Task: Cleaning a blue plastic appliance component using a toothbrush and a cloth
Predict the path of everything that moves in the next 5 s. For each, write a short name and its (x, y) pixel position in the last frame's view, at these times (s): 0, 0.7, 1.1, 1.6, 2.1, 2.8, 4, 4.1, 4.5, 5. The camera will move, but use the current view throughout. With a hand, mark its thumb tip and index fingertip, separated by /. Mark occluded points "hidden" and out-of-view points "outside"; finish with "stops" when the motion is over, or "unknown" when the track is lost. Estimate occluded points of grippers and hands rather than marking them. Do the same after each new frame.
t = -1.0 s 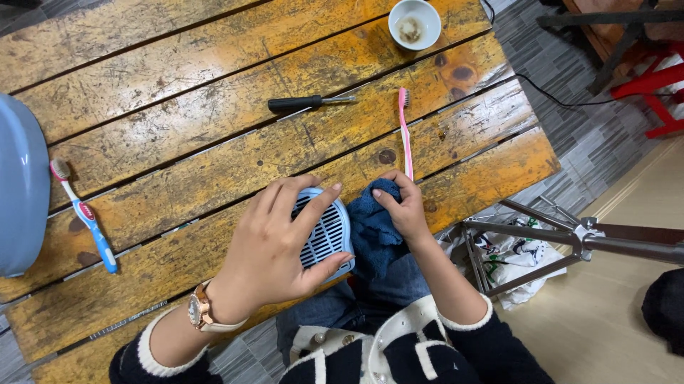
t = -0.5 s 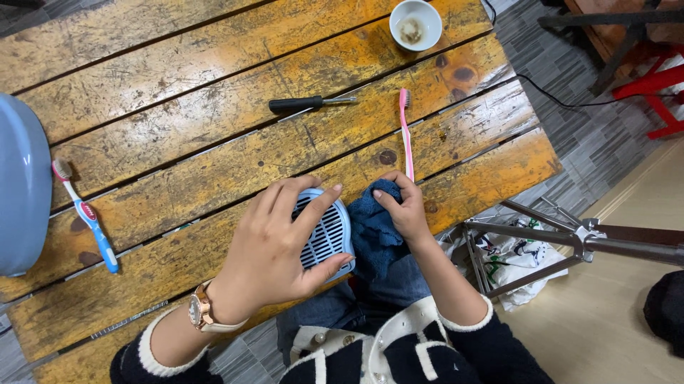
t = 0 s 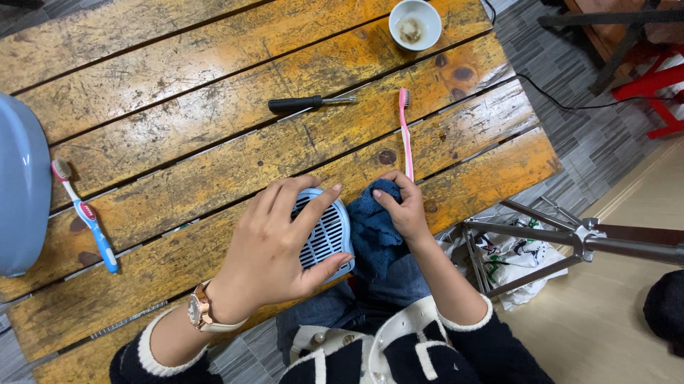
light blue slotted plastic component: (320, 233) (320, 233) (316, 234) (316, 236) (317, 239) (318, 237) (319, 237) (320, 236) (303, 241) (298, 252)
dark blue cloth: (373, 227) (375, 226) (384, 225) (358, 230) (357, 231) (368, 222) (372, 227) (375, 220) (404, 217) (317, 215)
left hand: (348, 254)/(336, 193) (352, 256)/(338, 192) (353, 292)/(313, 174) (354, 281)/(311, 181) (351, 276)/(311, 183) (353, 280)/(309, 183) (353, 279)/(310, 183) (354, 280)/(311, 182) (297, 311)/(288, 176) (305, 310)/(301, 180)
right hand: (375, 189)/(378, 187) (376, 191)/(379, 186) (404, 205)/(399, 196) (350, 247)/(338, 238) (343, 246)/(345, 231) (362, 222)/(366, 213) (355, 222)/(359, 214) (379, 208)/(380, 195) (434, 188)/(444, 179) (313, 276)/(321, 236)

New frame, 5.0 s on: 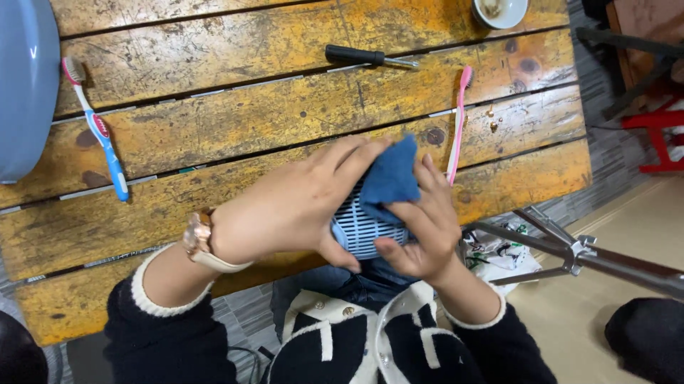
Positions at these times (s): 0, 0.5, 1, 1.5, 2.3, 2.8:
light blue slotted plastic component: (363, 219) (366, 209) (362, 212) (352, 222) (353, 207) (374, 207)
dark blue cloth: (391, 183) (410, 210) (383, 171) (362, 196) (393, 199) (430, 179)
left hand: (356, 279)/(385, 142) (354, 285)/(383, 136) (349, 281)/(367, 156) (330, 248)/(383, 148) (327, 247)/(383, 156) (331, 245)/(392, 159)
right hand: (382, 247)/(384, 206) (415, 263)/(418, 256) (346, 255)/(374, 171) (304, 273)/(346, 179) (387, 271)/(398, 290) (447, 240)/(448, 254)

